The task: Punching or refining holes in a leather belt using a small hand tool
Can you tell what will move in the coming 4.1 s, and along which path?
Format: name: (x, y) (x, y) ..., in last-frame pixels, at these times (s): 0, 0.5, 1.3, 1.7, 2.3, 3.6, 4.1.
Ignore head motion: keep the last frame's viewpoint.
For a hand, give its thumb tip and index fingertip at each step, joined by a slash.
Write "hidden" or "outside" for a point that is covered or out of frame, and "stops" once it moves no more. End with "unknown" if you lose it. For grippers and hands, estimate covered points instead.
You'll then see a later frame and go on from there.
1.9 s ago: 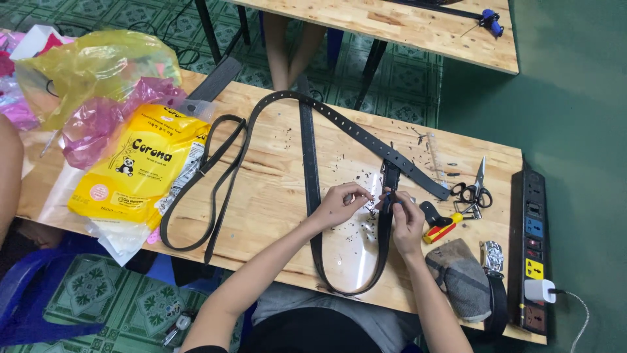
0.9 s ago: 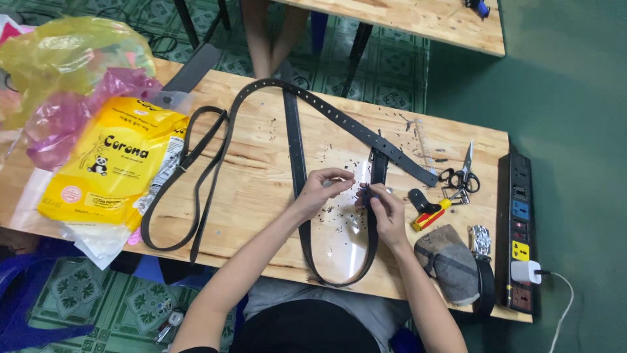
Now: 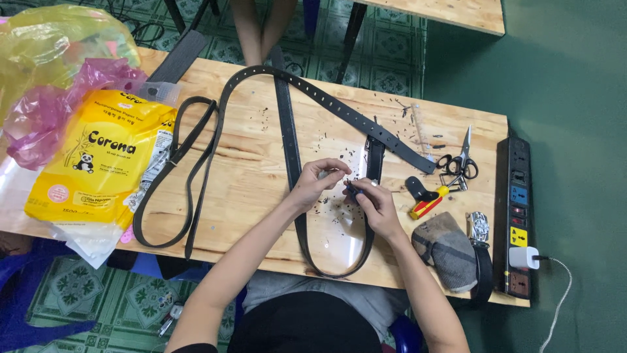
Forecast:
left hand: (345, 171)/(349, 166) (346, 175)/(349, 169) (351, 179)/(351, 173) (349, 178)/(351, 173) (352, 180)/(352, 173) stops

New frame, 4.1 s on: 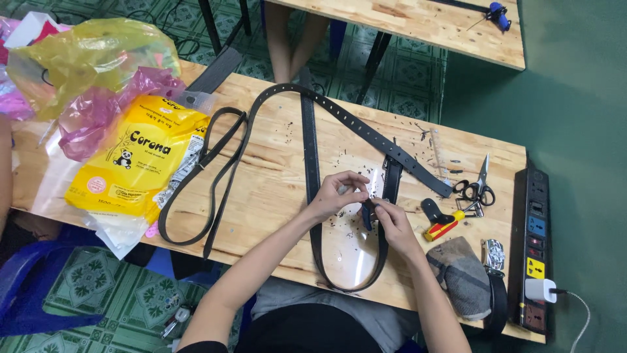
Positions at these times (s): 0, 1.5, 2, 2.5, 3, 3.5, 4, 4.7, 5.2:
right hand: (380, 205)/(368, 198) (373, 206)/(360, 200) (378, 205)/(363, 199) (376, 207)/(360, 204) (374, 206)/(355, 204) (378, 205)/(359, 205) stops

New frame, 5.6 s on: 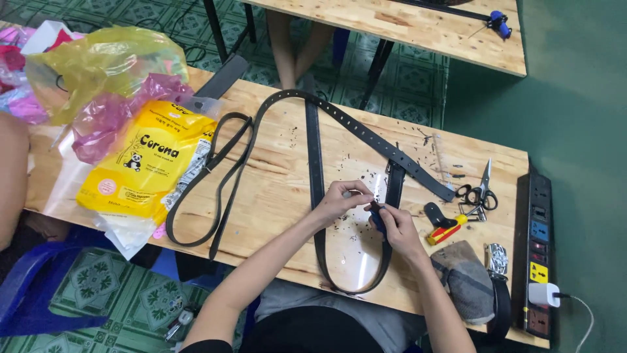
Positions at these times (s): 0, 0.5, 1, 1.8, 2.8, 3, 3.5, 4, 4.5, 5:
blue-handled pliers: (376, 216) (375, 214) (375, 213) (406, 206) (401, 209) (401, 209) (400, 209) (398, 208) (395, 211) (391, 209)
left hand: (375, 198)/(375, 195) (375, 195)/(376, 192) (365, 185)/(366, 182) (370, 190)/(371, 185) (375, 202)/(376, 196) (375, 205)/(375, 198) (376, 206)/(377, 200) stops
right hand: (379, 209)/(364, 213) (378, 207)/(362, 209) (389, 206)/(367, 200) (387, 203)/(387, 189) (376, 206)/(384, 193) (375, 205)/(384, 192) (377, 206)/(384, 192) (379, 207)/(382, 193) stops

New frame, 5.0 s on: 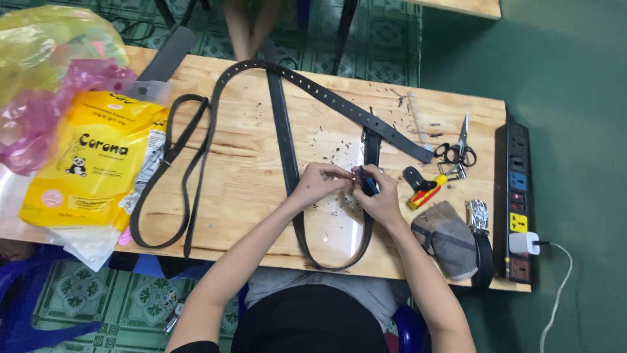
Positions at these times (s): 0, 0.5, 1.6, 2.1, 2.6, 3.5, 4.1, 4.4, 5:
left hand: (352, 184)/(353, 175) (349, 180)/(352, 173) (342, 165)/(343, 159) (344, 165)/(344, 162) (347, 169)/(348, 165) stops

